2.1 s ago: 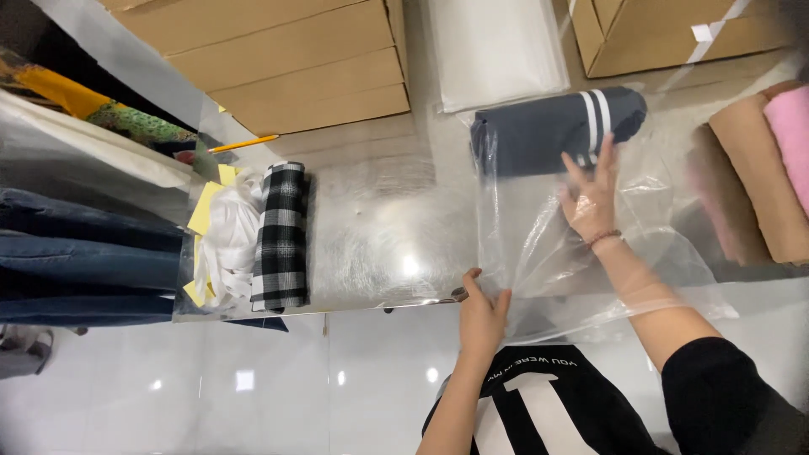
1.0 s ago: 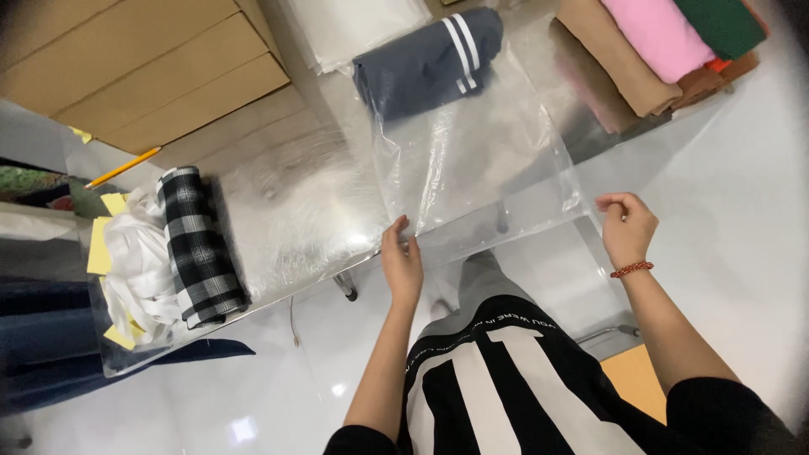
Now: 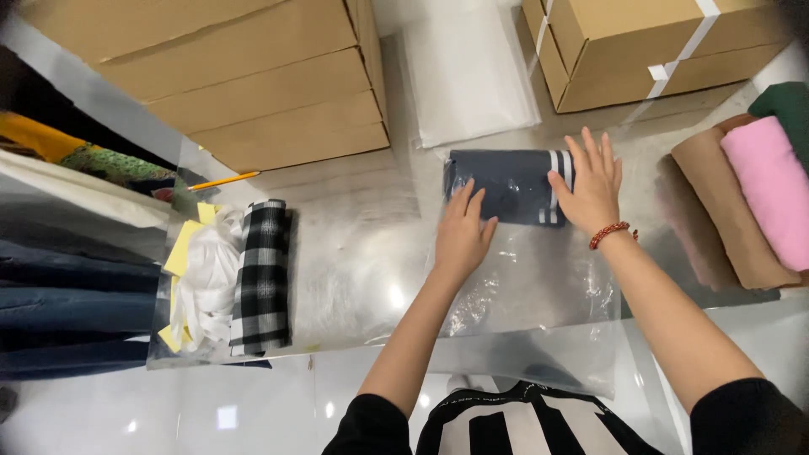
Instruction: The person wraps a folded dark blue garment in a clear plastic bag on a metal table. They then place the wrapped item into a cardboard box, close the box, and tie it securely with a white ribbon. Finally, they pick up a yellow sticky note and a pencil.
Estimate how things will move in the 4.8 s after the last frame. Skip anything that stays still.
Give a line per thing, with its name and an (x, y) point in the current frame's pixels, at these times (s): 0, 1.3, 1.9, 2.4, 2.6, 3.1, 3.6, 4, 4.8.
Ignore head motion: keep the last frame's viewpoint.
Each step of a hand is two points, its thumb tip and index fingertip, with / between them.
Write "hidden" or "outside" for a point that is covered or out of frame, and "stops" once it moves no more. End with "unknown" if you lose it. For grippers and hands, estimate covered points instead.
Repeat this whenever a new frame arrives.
rolled dark blue garment with white stripes: (516, 186) (541, 162) stops
clear plastic bag: (528, 259) (542, 237) (542, 237) (542, 237) (542, 237) (542, 237) (542, 237) (542, 237) (551, 252)
left hand: (493, 220)/(481, 191) (489, 247)/(479, 218) (495, 234)/(481, 208) (507, 212)/(492, 187) (504, 213)/(491, 185) (478, 232)/(459, 209) (479, 293)/(462, 263) (477, 307)/(457, 275) (650, 393)/(635, 411)
right hand: (549, 171)/(566, 139) (544, 251)/(549, 219) (553, 231)/(559, 206) (525, 223)/(539, 194) (506, 223)/(503, 198) (595, 231)/(614, 212) (521, 297)/(525, 271) (624, 333)/(654, 323) (644, 360)/(639, 361)

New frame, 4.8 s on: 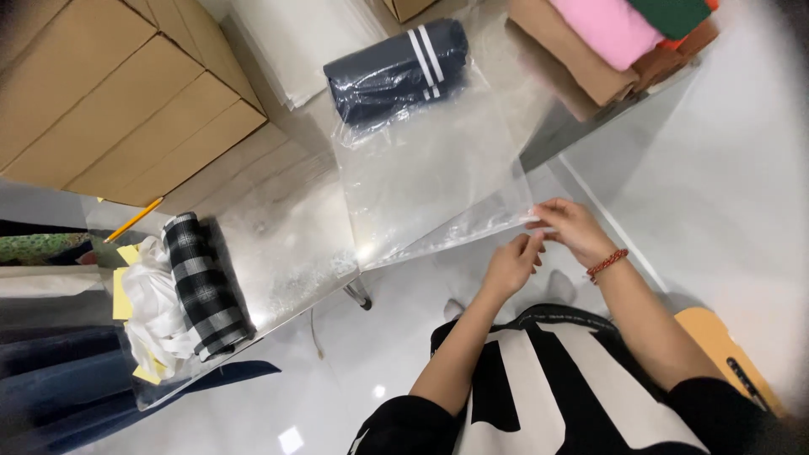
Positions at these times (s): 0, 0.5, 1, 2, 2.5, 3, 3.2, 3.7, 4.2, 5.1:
clear plastic bag: (427, 152) (427, 153) (433, 153) (428, 151) (425, 154) (427, 155) (430, 158) (438, 150) (434, 160) (432, 175)
left hand: (543, 231)/(544, 253) (532, 213)/(540, 232) (532, 211)/(540, 228) (533, 213)/(539, 230) (529, 211)/(532, 230) (526, 213)/(523, 235) (494, 216)/(494, 236) (427, 250)/(432, 270) (383, 277)/(385, 302) (350, 243)/(349, 233)
right hand: (531, 207)/(531, 211) (534, 214)/(534, 222) (538, 207)/(534, 221) (532, 208)/(536, 230) (533, 210)/(531, 229) (529, 218)/(527, 231) (541, 210)/(541, 222) (573, 196)/(577, 204) (580, 193)/(594, 205) (515, 140)/(514, 154)

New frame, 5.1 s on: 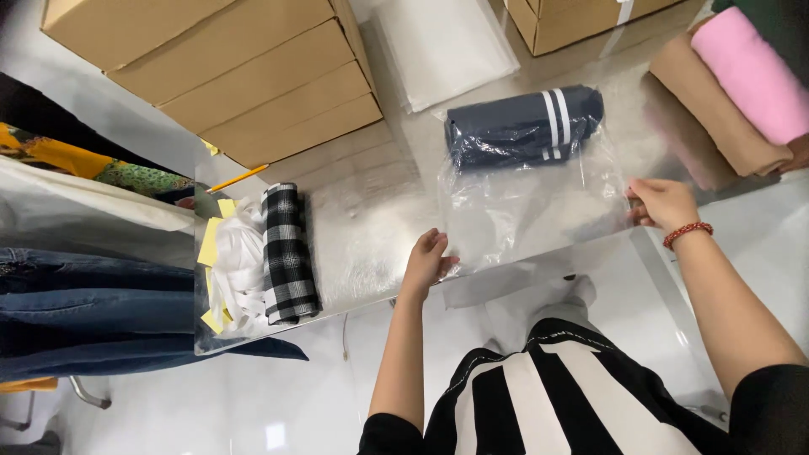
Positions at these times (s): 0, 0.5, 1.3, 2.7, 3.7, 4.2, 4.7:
rolled dark blue garment with white stripes: (523, 129) (523, 129) (515, 81) (483, 187) (493, 187) (492, 185) (493, 171)
clear plastic bag: (533, 196) (528, 185) (520, 80) (490, 210) (500, 209) (498, 208) (499, 194)
left hand: (443, 239)/(438, 231) (445, 206)/(449, 211) (411, 72)/(413, 92) (438, 203)/(420, 183) (495, 208)/(477, 175) (492, 212)/(486, 185) (489, 191)/(486, 165)
right hand: (631, 181)/(626, 195) (615, 188)/(616, 202) (638, 33)/(633, 43) (529, 172)/(533, 147) (485, 197)/(497, 164) (491, 206)/(494, 174) (490, 185)/(494, 154)

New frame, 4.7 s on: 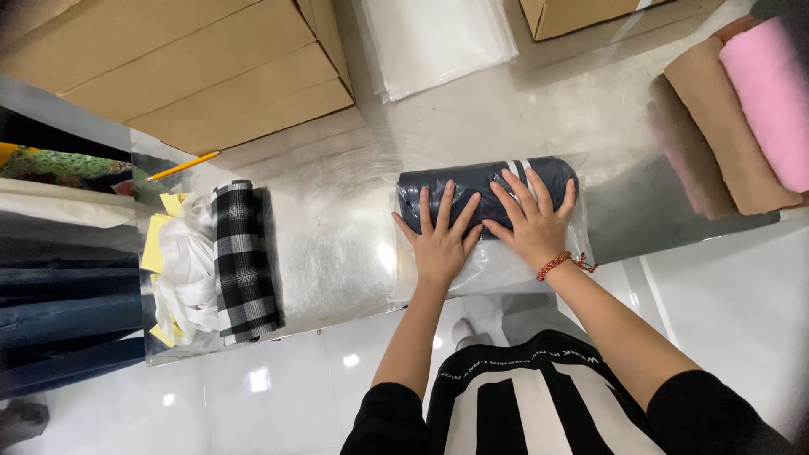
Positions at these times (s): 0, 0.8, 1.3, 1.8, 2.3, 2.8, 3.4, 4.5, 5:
rolled dark blue garment with white stripes: (487, 198) (489, 203) (489, 203) (489, 203) (489, 203) (489, 203) (498, 199) (632, 144) (614, 167)
clear plastic bag: (492, 225) (494, 230) (494, 230) (494, 230) (494, 230) (497, 229) (501, 231) (613, 171) (595, 199)
left hand: (481, 222)/(480, 195) (465, 280)/(461, 250) (447, 285)/(435, 253) (415, 293)/(392, 265) (402, 290)/(389, 268) (399, 248)/(383, 232) (416, 238)/(401, 223) (209, 52)/outside outside
right hand: (482, 215)/(490, 183) (462, 271)/(453, 247) (517, 276)/(519, 245) (576, 267)/(588, 239) (599, 238)/(615, 220) (579, 234)/(592, 219) (591, 232)/(594, 226) (490, 145)/(494, 116) (489, 148)/(495, 132)

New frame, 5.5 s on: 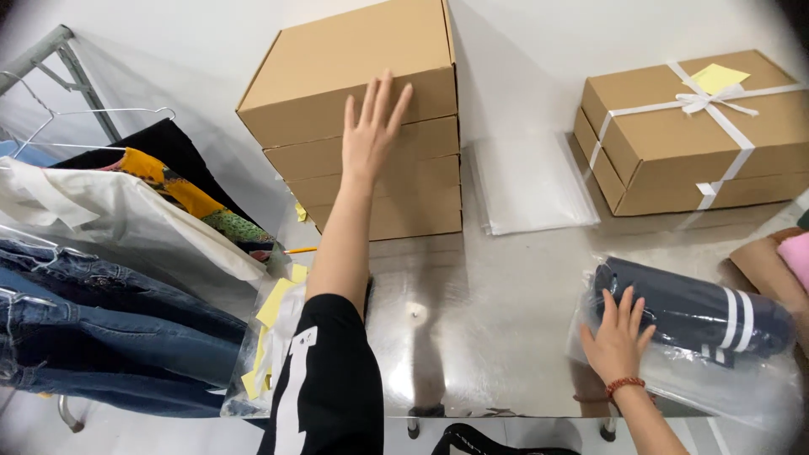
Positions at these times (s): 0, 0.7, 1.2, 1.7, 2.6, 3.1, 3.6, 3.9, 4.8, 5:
rolled dark blue garment with white stripes: (693, 312) (689, 309) (689, 309) (689, 309) (689, 309) (689, 309) (689, 309) (689, 309) (698, 307) (701, 295)
clear plastic bag: (685, 339) (687, 335) (687, 335) (687, 335) (687, 335) (687, 335) (687, 335) (687, 335) (698, 331) (699, 317)
brown cardboard box with hinged lid: (351, 73) (333, 57) (333, 58) (391, 131) (497, 322) (487, 326) (481, 333) stops
left hand: (377, 115)/(408, 84) (357, 110)/(368, 71) (335, 79)/(346, 33) (383, 221)/(387, 168) (508, 387)/(514, 381) (476, 230)/(488, 227) (425, 146)/(444, 117) (547, 221)/(577, 207) (634, 272)/(578, 283) (636, 263)/(601, 274)
right hand: (584, 324)/(606, 292) (551, 299)/(567, 267) (516, 239)/(527, 211) (585, 185)/(561, 181) (633, 274)/(611, 277) (589, 269)/(563, 274) (614, 335)/(618, 318) (731, 364)/(735, 353) (775, 316)/(806, 306) (759, 305)/(791, 288)

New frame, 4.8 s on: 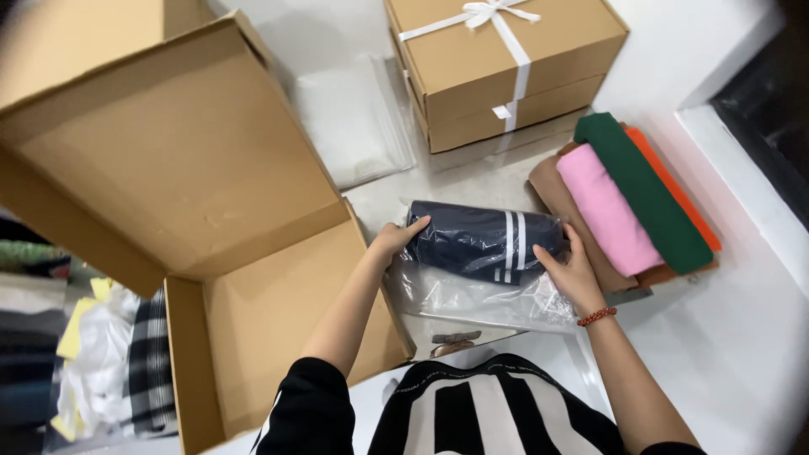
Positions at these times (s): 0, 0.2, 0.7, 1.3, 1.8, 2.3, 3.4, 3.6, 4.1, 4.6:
rolled dark blue garment with white stripes: (487, 241) (489, 229) (367, 227) (273, 296) (209, 312) (209, 312) hidden hidden hidden hidden
clear plastic bag: (485, 265) (486, 252) (372, 260) (281, 317) (222, 335) (222, 335) hidden hidden hidden hidden
brown cardboard box with hinged lid: (288, 326) (288, 326) (288, 326) (288, 326) (279, 324) (283, 312) (312, 296) (301, 292) (292, 305) (241, 267)
left hand: (434, 218)/(401, 232) (437, 207)/(418, 220) (257, 256)/(276, 247) (221, 328)/(223, 321) (177, 372)/(173, 353) (172, 379)/(170, 356) (175, 342)/(196, 316) (196, 352)/(201, 328) (122, 380)/(169, 345) outside/(16, 296)
right hand: (532, 244)/(567, 223) (524, 234)/(558, 208) (439, 232)/(458, 191) (297, 295)/(321, 249) (295, 184)/(289, 165) (304, 184)/(315, 168) (432, 368)/(413, 321) (454, 354)/(444, 314) (389, 303)/(388, 282) (375, 253)/(353, 211)

